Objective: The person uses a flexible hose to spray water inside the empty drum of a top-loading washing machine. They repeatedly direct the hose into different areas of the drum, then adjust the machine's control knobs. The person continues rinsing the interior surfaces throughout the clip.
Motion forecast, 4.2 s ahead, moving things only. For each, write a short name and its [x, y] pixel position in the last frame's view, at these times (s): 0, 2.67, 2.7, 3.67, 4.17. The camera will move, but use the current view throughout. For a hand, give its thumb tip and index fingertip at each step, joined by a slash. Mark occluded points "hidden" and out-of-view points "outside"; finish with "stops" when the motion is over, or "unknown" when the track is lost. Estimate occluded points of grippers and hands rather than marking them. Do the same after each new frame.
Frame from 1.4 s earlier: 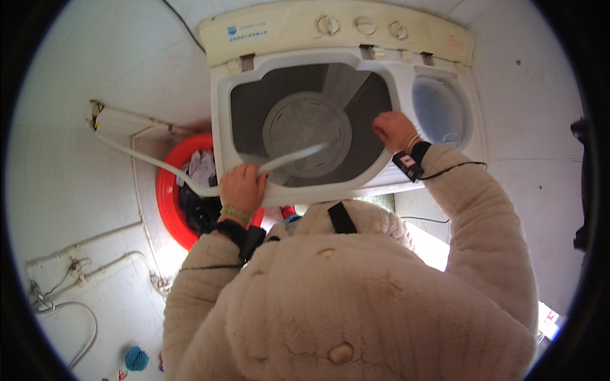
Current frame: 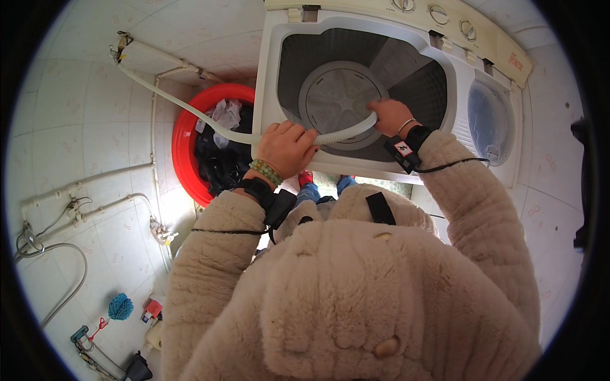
white flexible hose: [250, 139] [247, 106] [246, 108] [245, 112] [238, 116]
left hand: [315, 150]/[314, 135] [296, 130]/[314, 116] [295, 131]/[312, 117] [286, 135]/[297, 122] [289, 136]/[300, 122]
right hand: [371, 130]/[368, 121] [391, 144]/[394, 125] [405, 147]/[409, 131] [452, 161]/[455, 164] [453, 160]/[456, 163]

